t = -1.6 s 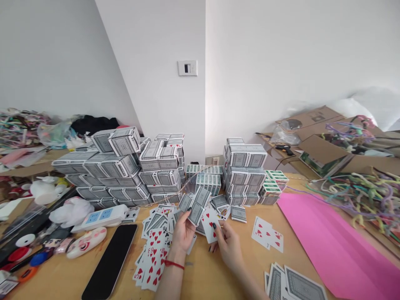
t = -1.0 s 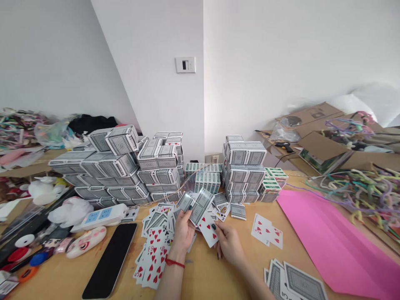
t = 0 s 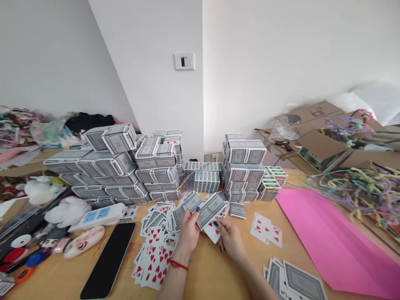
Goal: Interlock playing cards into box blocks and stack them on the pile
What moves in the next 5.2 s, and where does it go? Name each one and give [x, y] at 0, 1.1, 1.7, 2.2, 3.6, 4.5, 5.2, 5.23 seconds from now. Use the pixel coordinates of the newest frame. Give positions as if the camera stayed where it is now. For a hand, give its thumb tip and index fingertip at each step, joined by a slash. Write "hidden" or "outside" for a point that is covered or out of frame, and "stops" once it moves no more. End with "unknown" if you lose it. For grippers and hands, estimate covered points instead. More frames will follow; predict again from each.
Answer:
five of hearts playing card: [213, 228] [223, 216] [223, 216] [223, 216] [224, 217] [221, 216] stops
right hand: [216, 222]/[212, 225] [227, 216]/[228, 225] [227, 215]/[229, 225] [229, 215]/[231, 225] [227, 216]/[228, 228] [228, 215]/[230, 228] stops

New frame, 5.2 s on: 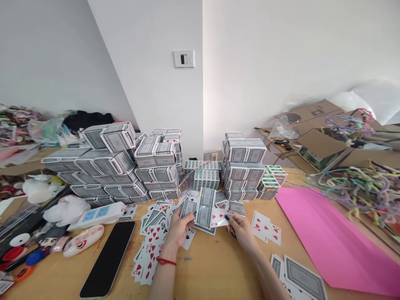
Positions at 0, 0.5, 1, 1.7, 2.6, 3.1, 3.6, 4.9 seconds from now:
interlocked folded gray-backed cards: [202, 207] [205, 206] [205, 206] [182, 211] [178, 216] [183, 214] hidden [199, 205]
five of hearts playing card: [220, 217] [222, 217] [221, 217] [228, 210] [225, 211] [208, 227] [208, 227] [220, 219]
left hand: [195, 214]/[191, 209] [198, 215]/[194, 209] [198, 214]/[194, 209] [185, 215]/[182, 204] [182, 215]/[179, 210] [185, 214]/[182, 212] unknown
right hand: [228, 216]/[230, 229] [226, 215]/[227, 229] [223, 216]/[224, 229] [235, 212]/[234, 225] [232, 212]/[232, 224] [219, 235]/[214, 249] [219, 240]/[211, 245] [224, 221]/[231, 236]

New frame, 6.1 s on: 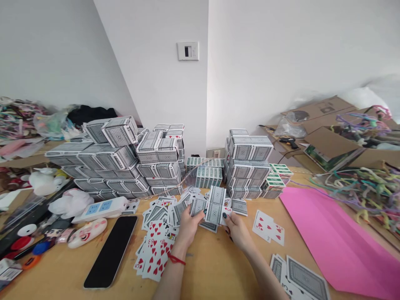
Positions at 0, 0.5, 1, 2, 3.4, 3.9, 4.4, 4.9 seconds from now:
interlocked folded gray-backed cards: [211, 206] [214, 206] [213, 207] [206, 212] stops
five of hearts playing card: [226, 212] [226, 213] [227, 214] [218, 218] stops
left hand: [205, 212]/[202, 205] [204, 209]/[205, 206] [204, 210]/[204, 204] [194, 206]/[198, 205] [201, 210]/[202, 211] [197, 208]/[202, 212] [196, 210]/[198, 204] [191, 204]/[194, 210]
right hand: [224, 214]/[227, 224] [224, 213]/[227, 221] [224, 213]/[225, 221] [215, 220]/[218, 234] [214, 222]/[219, 231] [214, 222]/[219, 236] [216, 220]/[219, 230] [215, 221]/[214, 225]

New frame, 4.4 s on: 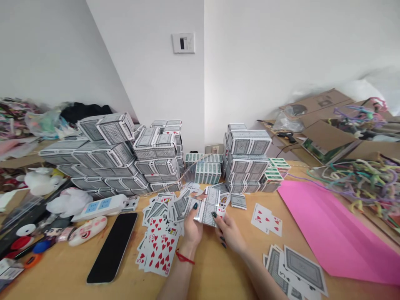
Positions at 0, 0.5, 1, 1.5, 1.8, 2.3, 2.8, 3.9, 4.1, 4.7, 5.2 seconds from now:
interlocked folded gray-backed cards: [208, 208] [208, 208] [209, 208] [210, 208] [213, 204] [214, 205] [211, 202] [211, 204] [211, 204] [212, 202] [219, 203]
left hand: [196, 205]/[197, 199] [191, 200]/[194, 205] [194, 201]/[195, 205] [193, 201]/[196, 203] [203, 204]/[203, 196] [207, 207]/[208, 202] [208, 208]/[209, 201] [199, 202]/[202, 200] [197, 202]/[200, 200] [208, 208]/[205, 202] [215, 215]/[216, 209]
right hand: [215, 214]/[218, 223] [214, 215]/[214, 219] [215, 215]/[214, 219] [215, 215]/[214, 218] [218, 212]/[216, 215] [220, 212]/[219, 217] [223, 209]/[216, 211] [220, 213]/[218, 219] [220, 212]/[218, 220] [223, 209]/[219, 213] [225, 209]/[222, 212]

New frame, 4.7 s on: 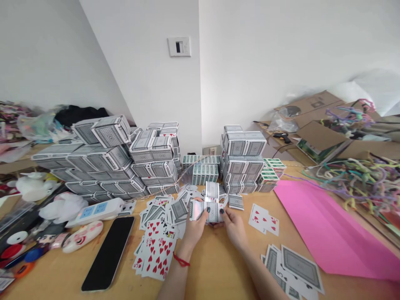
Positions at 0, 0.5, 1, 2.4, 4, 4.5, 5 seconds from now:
left hand: [206, 210]/[203, 204] [213, 216]/[214, 211] [208, 210]/[208, 202] [210, 215]/[207, 201] unknown
right hand: [221, 211]/[216, 214] [222, 211]/[220, 214] [227, 207]/[220, 211] [223, 215]/[214, 212] [223, 210]/[224, 199] stops

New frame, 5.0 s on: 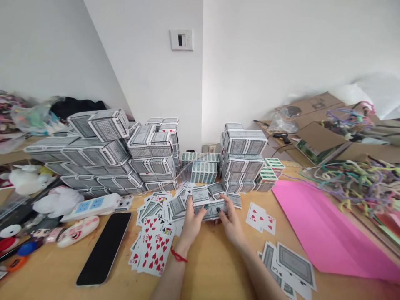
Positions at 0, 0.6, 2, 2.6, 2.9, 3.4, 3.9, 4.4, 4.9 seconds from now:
interlocked folded gray-backed cards: [206, 204] [189, 194] [194, 196] [195, 199] [196, 200] [198, 202] [201, 205] stops
red hearts playing card: hidden hidden [226, 200] [222, 205] [222, 207] [223, 211] [223, 213] stops
right hand: [220, 209]/[222, 196] [211, 220]/[213, 201] [233, 203]/[231, 200] [228, 205]/[226, 205] [228, 206]/[226, 207] [227, 208]/[225, 213] [224, 208]/[224, 215] stops

